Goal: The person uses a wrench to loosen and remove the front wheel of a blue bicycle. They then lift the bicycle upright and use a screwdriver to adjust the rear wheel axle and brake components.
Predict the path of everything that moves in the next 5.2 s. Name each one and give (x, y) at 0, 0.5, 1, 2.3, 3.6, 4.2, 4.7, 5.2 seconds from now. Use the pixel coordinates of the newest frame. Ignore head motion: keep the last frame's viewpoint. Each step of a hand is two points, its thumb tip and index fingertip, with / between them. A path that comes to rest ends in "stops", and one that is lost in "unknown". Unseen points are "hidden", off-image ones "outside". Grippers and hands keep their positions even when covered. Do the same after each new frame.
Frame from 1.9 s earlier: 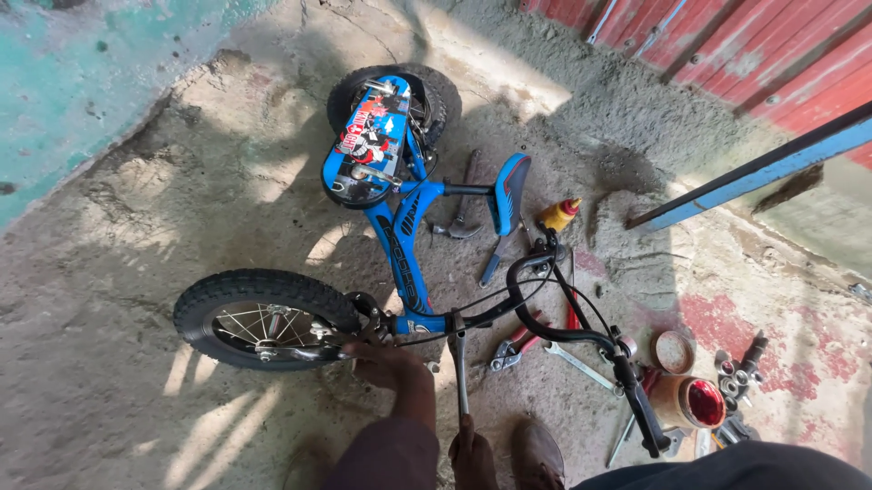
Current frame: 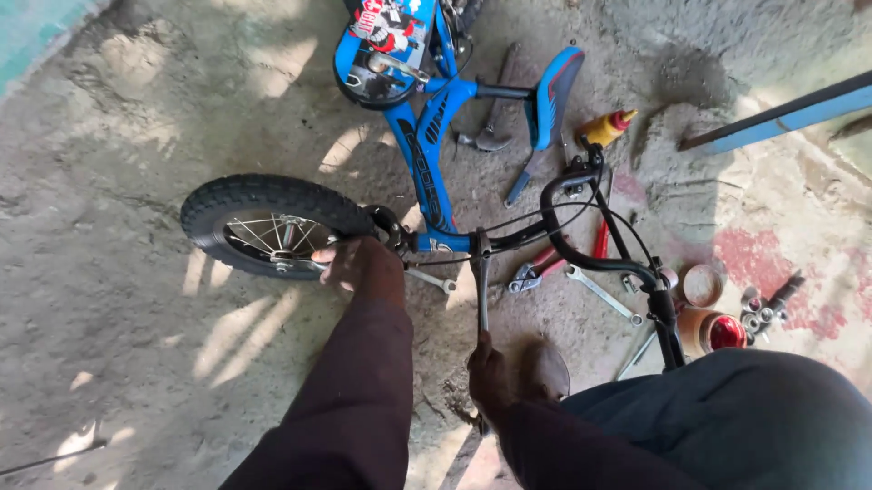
small blue bicycle: (422, 163) (426, 155) (420, 157) (424, 179) (430, 176) (432, 184) (440, 194) (429, 192)
large adjustable wrench: (482, 308) (491, 297) (487, 295) (485, 319) (516, 325) (492, 334) stops
left hand: (372, 257)/(332, 253) (375, 250)/(336, 230) (333, 247)/(317, 255) (361, 271)/(325, 279) (347, 258)/(330, 269) (370, 268)/(340, 273) (265, 260)/(238, 256) (297, 201)/(285, 225)
right hand: (478, 348)/(480, 335) (492, 345)/(495, 327) (492, 347)/(495, 321) (487, 349)/(479, 362) (515, 324)/(502, 368) (482, 357)/(484, 387) (480, 356)/(481, 389) (479, 351)/(485, 374)

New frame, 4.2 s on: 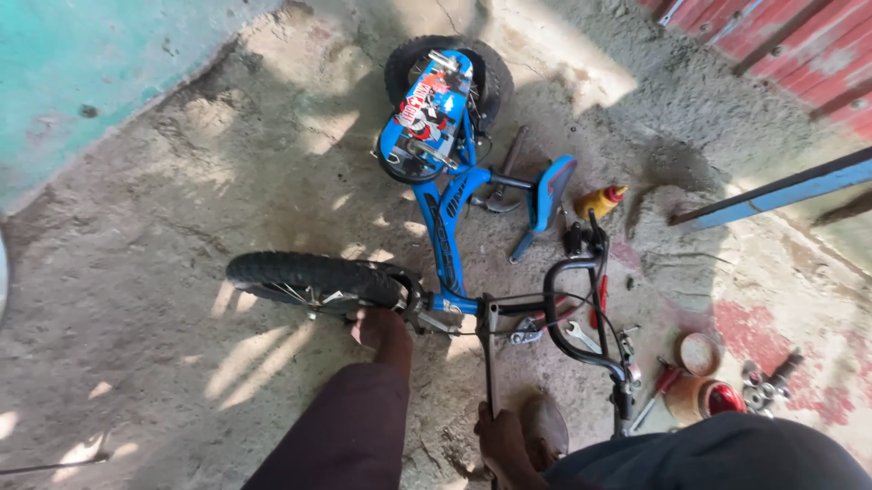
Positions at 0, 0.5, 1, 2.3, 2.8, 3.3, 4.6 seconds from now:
small blue bicycle: (444, 238) (455, 239) (443, 240) (442, 253) (444, 226) (446, 214) (448, 222)
large adjustable wrench: (490, 376) (491, 376) (487, 380) (475, 389) (472, 365) (472, 363) (494, 364)
left hand: (381, 309)/(352, 311) (303, 275)/(281, 271) (333, 233)/(318, 254) (314, 243)/(300, 259) (310, 225)/(299, 242) (342, 188)/(331, 215) (344, 208)/(330, 229)
right hand: (480, 398)/(480, 428) (478, 398)/(477, 431) (478, 391)/(482, 417) (457, 398)/(453, 425) (458, 383)/(454, 404) (456, 384)/(450, 406) (473, 386)/(477, 414)

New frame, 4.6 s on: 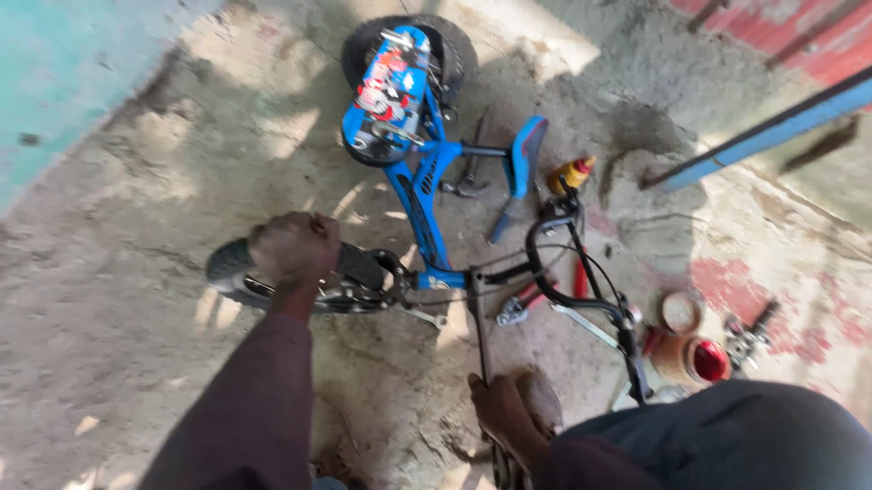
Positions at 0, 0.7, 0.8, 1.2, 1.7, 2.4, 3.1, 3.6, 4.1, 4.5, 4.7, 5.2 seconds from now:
large adjustable wrench: (484, 350) (482, 363) (480, 366) (511, 355) (524, 279) (486, 362) (485, 362) (483, 361) (485, 352) (479, 360) stops
left hand: (312, 212)/(302, 235) (338, 240)/(315, 241) (338, 241)/(315, 242) (336, 238)/(316, 246) (336, 239)/(317, 242) (334, 242)/(315, 242) (330, 238)/(314, 240) (331, 241)/(314, 241) (332, 241)/(313, 242) (329, 245)/(311, 248) (329, 249)/(311, 250) (329, 242)/(312, 245)
right hand: (465, 374)/(472, 401) (462, 366)/(481, 387) (469, 376)/(478, 392) (498, 365)/(495, 385) (511, 262)/(525, 268) (480, 372)/(480, 379) (488, 382)/(491, 385) (476, 383)/(483, 389) (477, 378)/(483, 384) (468, 380)/(476, 396) (470, 378)/(476, 395) (474, 376)/(475, 396)

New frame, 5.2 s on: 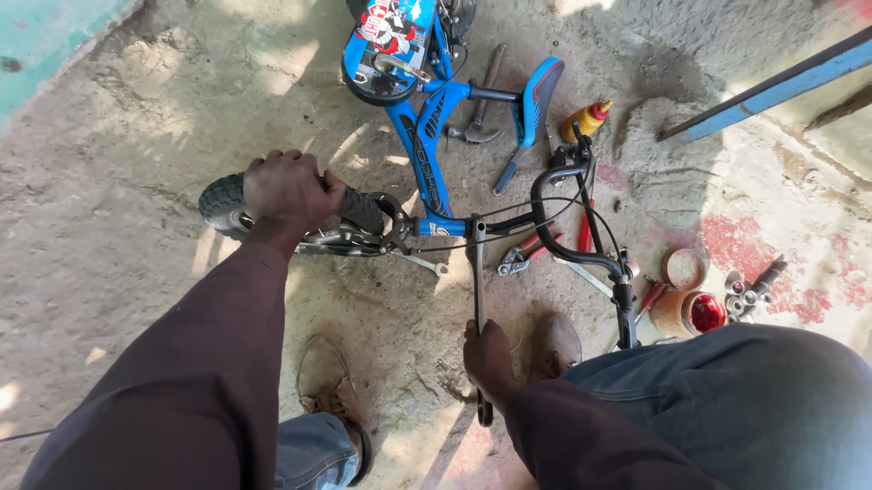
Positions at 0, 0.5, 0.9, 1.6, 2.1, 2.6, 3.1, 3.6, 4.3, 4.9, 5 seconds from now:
small blue bicycle: (422, 154) (425, 152) (425, 152) (422, 151) (423, 152) (420, 151) (426, 151) (424, 75) outside outside outside
large adjustable wrench: (480, 302) (478, 340) (550, 292) (569, 269) stops
left hand: (328, 178)/(311, 181) (332, 166)/(312, 169) (329, 165)/(312, 165) (330, 168)/(313, 173) (325, 164)/(317, 167) (353, 283)/(356, 274) (331, 239)/(362, 254) (333, 169)/(342, 156) outside outside outside
right hand: (473, 320)/(473, 340) (461, 355)/(461, 375) (524, 296)/(527, 325) (549, 217)/(529, 209) (477, 261)/(487, 264) (470, 197)/(478, 194) (447, 242)/(458, 227) (479, 142)/(488, 123) (463, 37)/(456, 44) (456, 52)/(465, 86) (468, 53)/(460, 99)

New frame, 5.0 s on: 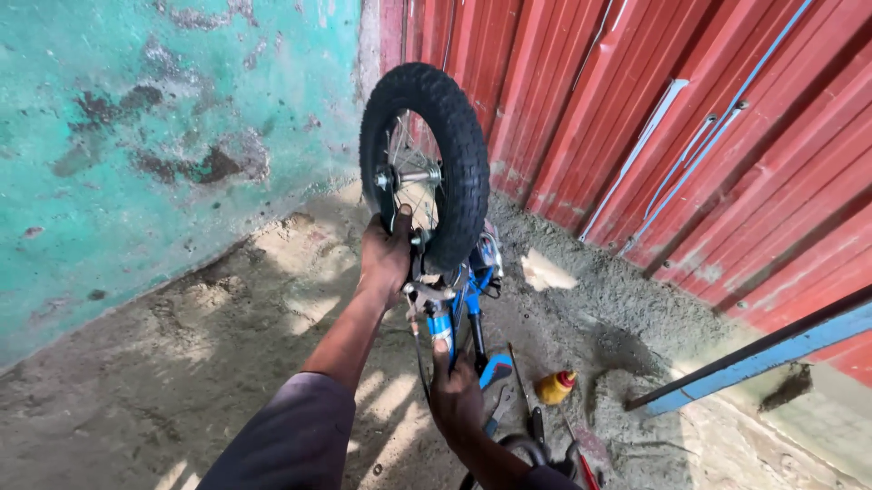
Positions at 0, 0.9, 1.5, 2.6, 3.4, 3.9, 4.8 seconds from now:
small blue bicycle: (444, 287) (451, 312) (437, 296) (409, 277) (416, 310) stops
left hand: (406, 212)/(406, 229) (385, 212)/(402, 240) (411, 201)/(420, 241) (418, 202)/(420, 235) (425, 386)/(411, 375) (468, 439)/(459, 421) outside
right hand: (445, 347)/(438, 376) (474, 214)/(436, 253) (504, 227)/(483, 246) (481, 227)/(455, 251) (532, 435)/(543, 434) (556, 409)/(550, 407) outside

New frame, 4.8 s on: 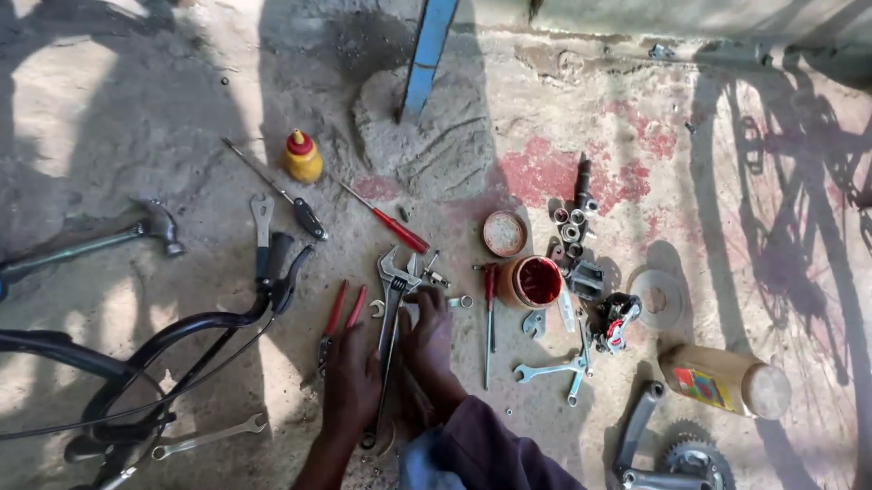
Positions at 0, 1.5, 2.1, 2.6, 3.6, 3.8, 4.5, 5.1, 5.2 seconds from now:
small blue bicycle: (82, 365) (82, 365) (82, 365) (82, 365) (82, 365) outside outside outside outside
large adjustable wrench: (388, 333) (384, 355) (405, 307) (404, 287) hidden hidden hidden hidden hidden
red-handled pliers: (338, 324) (353, 328) (387, 309) (373, 260) hidden hidden hidden hidden hidden
left hand: (374, 353)/(364, 323) (360, 367)/(334, 338) (391, 364)/(365, 346) (377, 339)/(375, 324) outside unknown
right hand: (406, 309)/(406, 301) (378, 354)/(357, 304) (406, 310)/(427, 300) (380, 322)/(376, 307) unknown

